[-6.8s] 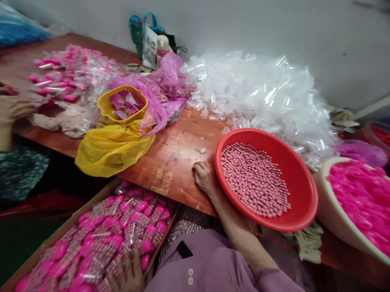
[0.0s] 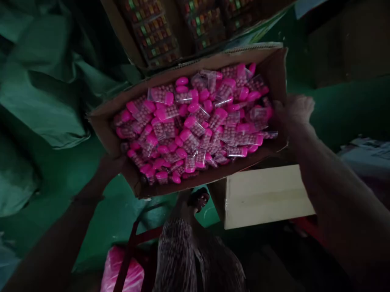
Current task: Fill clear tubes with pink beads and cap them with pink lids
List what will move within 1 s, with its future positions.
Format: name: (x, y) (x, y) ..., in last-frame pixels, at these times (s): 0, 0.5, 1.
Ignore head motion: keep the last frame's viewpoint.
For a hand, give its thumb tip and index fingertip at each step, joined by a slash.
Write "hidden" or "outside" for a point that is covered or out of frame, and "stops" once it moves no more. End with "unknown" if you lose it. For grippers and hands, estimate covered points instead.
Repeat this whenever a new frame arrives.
cardboard box of pink-capped bead tubes: (190, 122) (193, 121) (200, 119)
plain brown cardboard box: (265, 195) (265, 195) (248, 172)
right hand: (275, 101)/(279, 103) (297, 147)/(301, 140) (336, 192)/(338, 196)

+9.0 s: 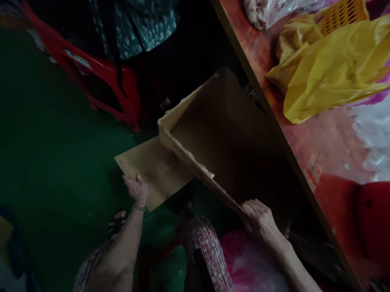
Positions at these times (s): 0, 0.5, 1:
plain brown cardboard box: (222, 150) (168, 193) (171, 190)
left hand: (139, 175)/(123, 175) outside/(62, 225) (107, 272)/(106, 251)
right hand: (239, 209)/(242, 219) (225, 216)/(219, 216) (237, 200)/(228, 195)

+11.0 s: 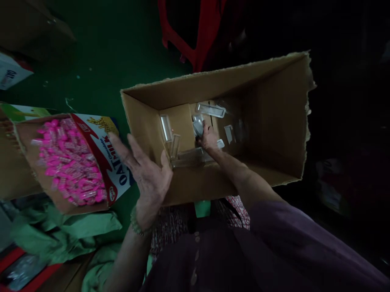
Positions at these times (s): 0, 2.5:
small bunch of clear plastic tubes: (198, 127) (194, 149)
left hand: (169, 152)/(141, 129) (190, 138)/(179, 117)
right hand: (201, 138)/(207, 121) (194, 164)/(189, 164)

